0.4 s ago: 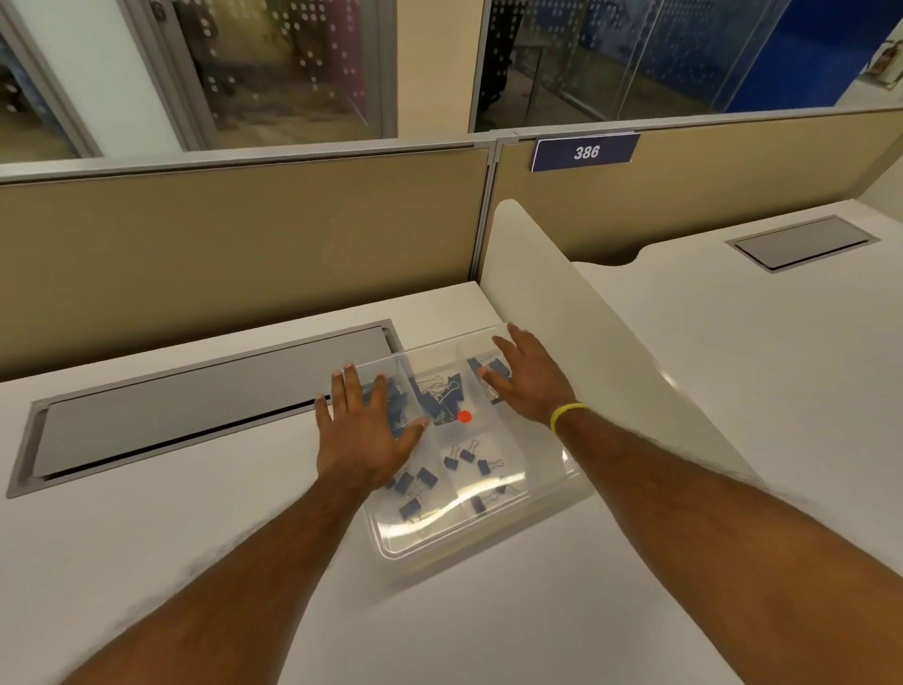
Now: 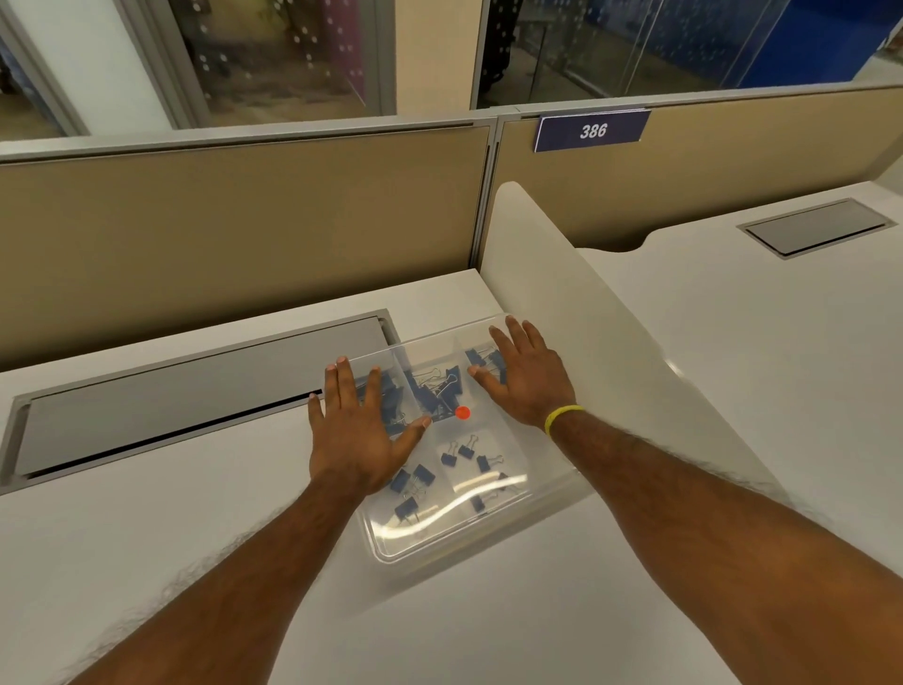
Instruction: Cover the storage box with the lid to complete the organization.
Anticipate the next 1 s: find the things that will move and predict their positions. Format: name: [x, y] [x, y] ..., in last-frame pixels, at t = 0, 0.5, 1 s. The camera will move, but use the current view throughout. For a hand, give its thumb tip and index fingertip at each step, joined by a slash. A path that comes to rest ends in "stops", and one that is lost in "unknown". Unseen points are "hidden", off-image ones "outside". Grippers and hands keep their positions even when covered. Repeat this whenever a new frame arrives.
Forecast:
left hand: [421, 417]/[375, 364] [426, 421]/[374, 364] [456, 553]/[429, 484]
right hand: [475, 368]/[497, 327] [472, 368]/[496, 325] [526, 482]/[545, 424]

